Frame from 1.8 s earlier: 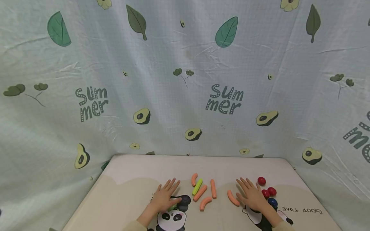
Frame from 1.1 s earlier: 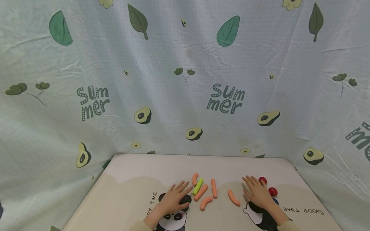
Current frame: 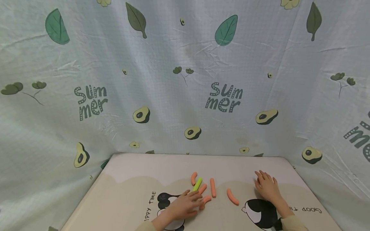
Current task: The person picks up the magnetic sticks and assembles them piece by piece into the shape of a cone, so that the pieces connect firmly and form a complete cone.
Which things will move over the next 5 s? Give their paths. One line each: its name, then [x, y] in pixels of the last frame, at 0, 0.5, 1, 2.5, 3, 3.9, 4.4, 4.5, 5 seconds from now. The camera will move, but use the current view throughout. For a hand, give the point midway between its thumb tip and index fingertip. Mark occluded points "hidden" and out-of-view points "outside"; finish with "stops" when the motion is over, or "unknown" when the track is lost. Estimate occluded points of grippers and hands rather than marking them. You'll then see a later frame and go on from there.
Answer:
red magnetic ball: [261, 180] [261, 180] [259, 179] hidden hidden [252, 179] [243, 183] [242, 184] [236, 189]
curved orange magnetic stick: [205, 201] [206, 200] [206, 201] [204, 213] stops
right hand: [253, 177] [256, 176] [256, 175] [254, 178] [255, 178] [249, 178] [239, 184] [238, 185] [231, 190]

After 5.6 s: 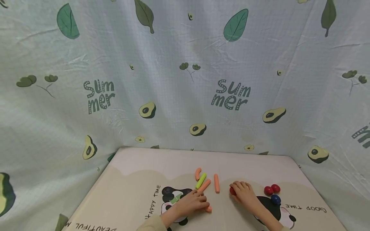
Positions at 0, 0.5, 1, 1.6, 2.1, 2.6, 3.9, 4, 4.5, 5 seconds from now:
red magnetic ball: [233, 191] [228, 195] [223, 198] [219, 200] [219, 202] [219, 206] [216, 214] stops
left hand: [205, 208] [206, 208] [207, 205] [207, 203] [207, 204] [207, 206] [207, 207] [207, 208] [208, 211] [211, 214]
right hand: [229, 191] [224, 196] [218, 198] [215, 200] [214, 202] [215, 207] [214, 214] [213, 214] [217, 212] [226, 202]

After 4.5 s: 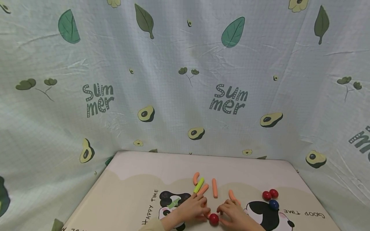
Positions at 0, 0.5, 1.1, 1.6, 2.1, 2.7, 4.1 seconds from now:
left hand: [206, 216] [209, 219] stops
right hand: [215, 217] [225, 206] [230, 198] [230, 192] [229, 193] [228, 196] [230, 198]

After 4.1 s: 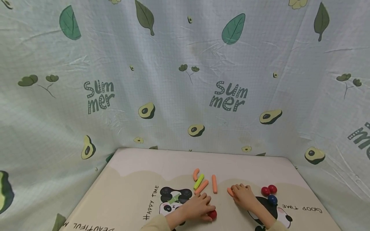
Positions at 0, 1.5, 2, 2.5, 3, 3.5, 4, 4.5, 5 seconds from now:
red magnetic ball: [212, 214] [212, 214] [212, 215] [211, 214] [210, 213] [207, 213] [204, 211] stops
curved orange magnetic stick: [231, 192] [230, 196] [229, 199] [226, 201] [224, 204] [222, 207] [218, 210] [216, 210] [212, 211]
left hand: [211, 216] [210, 216] [210, 216] [209, 214] [208, 215] [206, 214] [202, 212] stops
right hand: [230, 194] [229, 196] [228, 199] [223, 201] [220, 204] [219, 207] [215, 210] [212, 212] [209, 212]

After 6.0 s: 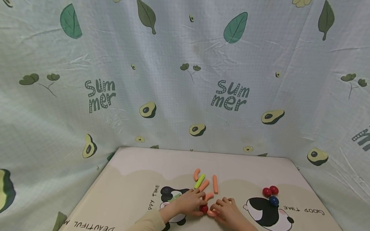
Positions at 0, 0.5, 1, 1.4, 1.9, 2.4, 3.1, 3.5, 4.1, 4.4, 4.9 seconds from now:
right hand: [209, 215] [210, 215] [210, 215] [213, 216] [220, 211] [232, 201] [247, 190] [256, 187] [262, 189] [261, 190] [262, 192]

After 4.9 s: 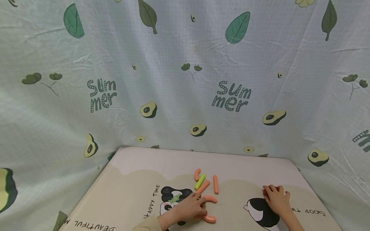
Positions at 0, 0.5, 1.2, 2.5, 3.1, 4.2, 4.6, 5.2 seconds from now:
red magnetic ball: [265, 192] [265, 191] [263, 189] [246, 197] [237, 201] [225, 207] [222, 209] [219, 210]
right hand: [262, 193] [262, 192] [260, 190] [241, 198] [231, 202] [219, 209] [215, 210] [213, 210]

